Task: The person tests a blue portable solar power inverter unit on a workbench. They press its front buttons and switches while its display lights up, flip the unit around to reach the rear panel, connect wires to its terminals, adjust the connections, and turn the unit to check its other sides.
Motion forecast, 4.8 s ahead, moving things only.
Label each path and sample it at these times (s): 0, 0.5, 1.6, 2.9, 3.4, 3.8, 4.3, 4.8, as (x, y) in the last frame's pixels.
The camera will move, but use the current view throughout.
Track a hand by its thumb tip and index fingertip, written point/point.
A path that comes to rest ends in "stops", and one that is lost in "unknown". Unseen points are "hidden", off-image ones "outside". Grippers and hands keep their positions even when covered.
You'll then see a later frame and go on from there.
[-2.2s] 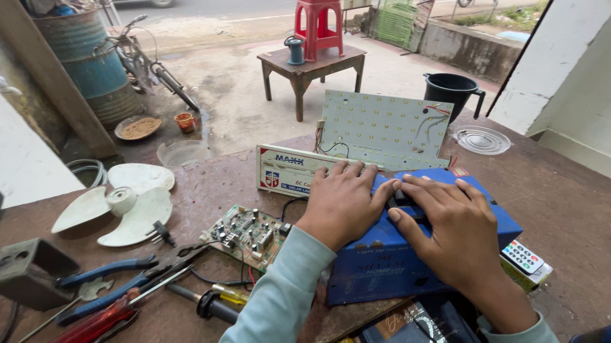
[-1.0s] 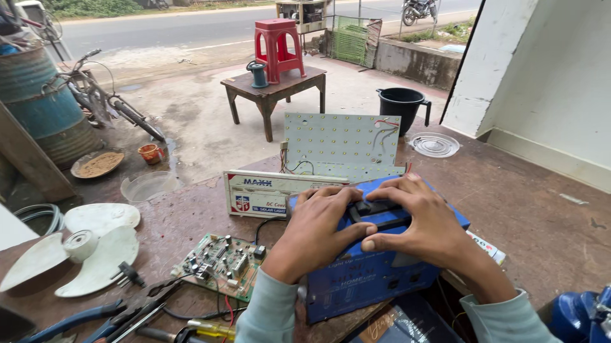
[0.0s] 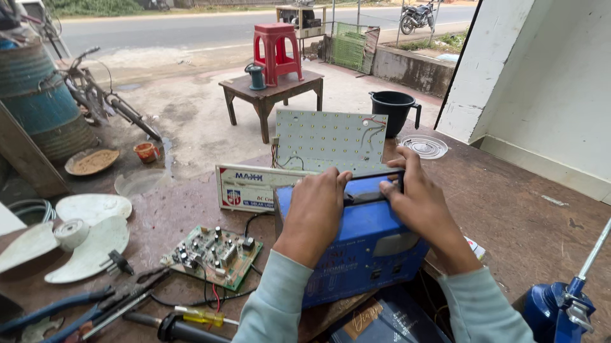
left hand: (346, 176)/(335, 193) (361, 201)/(316, 170) (360, 198)/(334, 157) (362, 197)/(299, 169) (290, 181)/(287, 180) (295, 181)/(292, 180) (279, 168)/(288, 174) (291, 178)/(294, 175)
right hand: (380, 180)/(399, 146) (389, 175)/(402, 156) (399, 181)/(398, 160) (382, 187)/(383, 182) (367, 170)/(383, 170) (365, 169)/(379, 165) (386, 162)/(379, 155) (371, 174)/(367, 169)

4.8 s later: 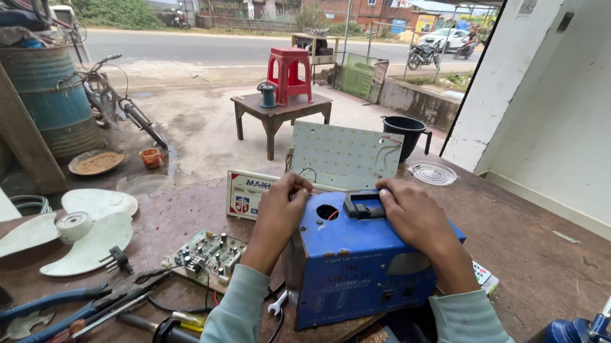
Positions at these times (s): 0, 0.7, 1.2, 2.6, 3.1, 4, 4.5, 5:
blue portable solar inverter with black handle: (370, 255) (369, 254) (369, 255) (356, 257) (358, 257) (358, 260) (355, 256) (352, 242)
left hand: (304, 188)/(307, 187) (309, 187)/(306, 191) (318, 193)/(314, 183) (387, 291)/(409, 232) (385, 291)/(408, 233) (388, 286)/(409, 233) (389, 296)/(407, 237) (363, 292)/(370, 211)
right hand: (385, 192)/(381, 187) (383, 192)/(379, 187) (384, 182)/(382, 179) (443, 217)/(427, 212) (444, 216)/(424, 211) (445, 215)/(425, 211) (443, 216)/(425, 211) (434, 226)/(418, 217)

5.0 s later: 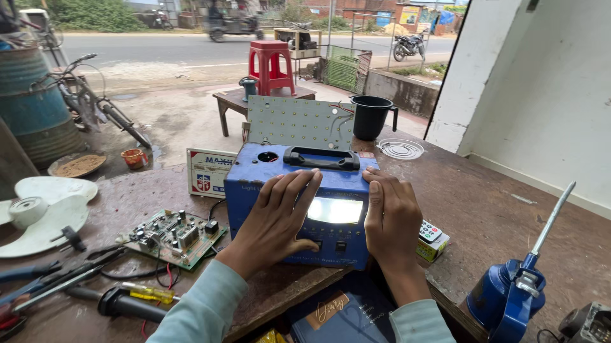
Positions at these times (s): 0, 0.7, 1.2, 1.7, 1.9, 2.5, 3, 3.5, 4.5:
left hand: (318, 256)/(317, 174) (322, 246)/(305, 174) (323, 234)/(308, 175) (326, 246)/(308, 175) (329, 246)/(308, 175) (344, 245)/(303, 175) (344, 249)/(303, 175) (341, 250)/(303, 180) (343, 248)/(306, 180)

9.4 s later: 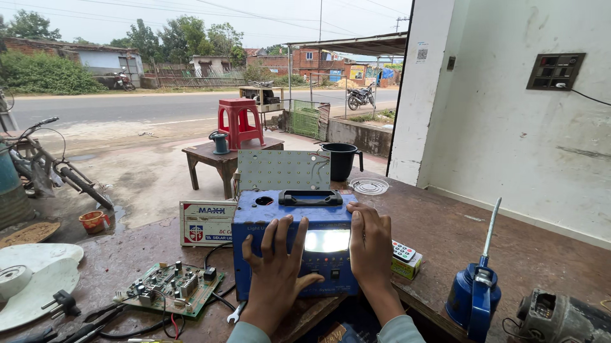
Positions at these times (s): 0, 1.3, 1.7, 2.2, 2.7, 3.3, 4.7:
left hand: (324, 279)/(302, 223) (338, 270)/(303, 223) (340, 282)/(303, 224) (339, 283)/(303, 225) (339, 282)/(304, 227) (340, 275)/(305, 228) (337, 280)/(305, 233)
right hand: (357, 213)/(349, 208) (357, 216)/(349, 210) (356, 216)/(348, 210) (356, 216)/(348, 209) (357, 216)/(348, 210) (357, 217)/(349, 210) (340, 265)/(347, 208)

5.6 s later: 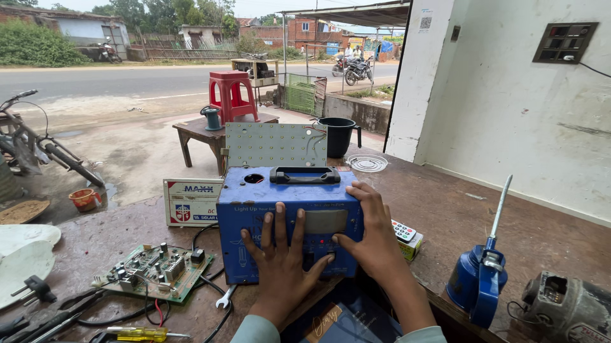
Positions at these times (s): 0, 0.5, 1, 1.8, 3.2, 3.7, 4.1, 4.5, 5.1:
left hand: (331, 258)/(300, 213) (327, 251)/(301, 213) (308, 243)/(302, 213) (307, 244)/(303, 214) (311, 258)/(298, 227) (305, 254)/(304, 243) (310, 258)/(305, 231) (313, 265)/(308, 229) (313, 261)/(313, 232)
right hand: (334, 242)/(348, 187) (336, 237)/(350, 188) (327, 238)/(350, 187) (321, 238)/(352, 189) (337, 221)/(352, 190) (346, 230)/(352, 188) (357, 221)/(352, 190) stops

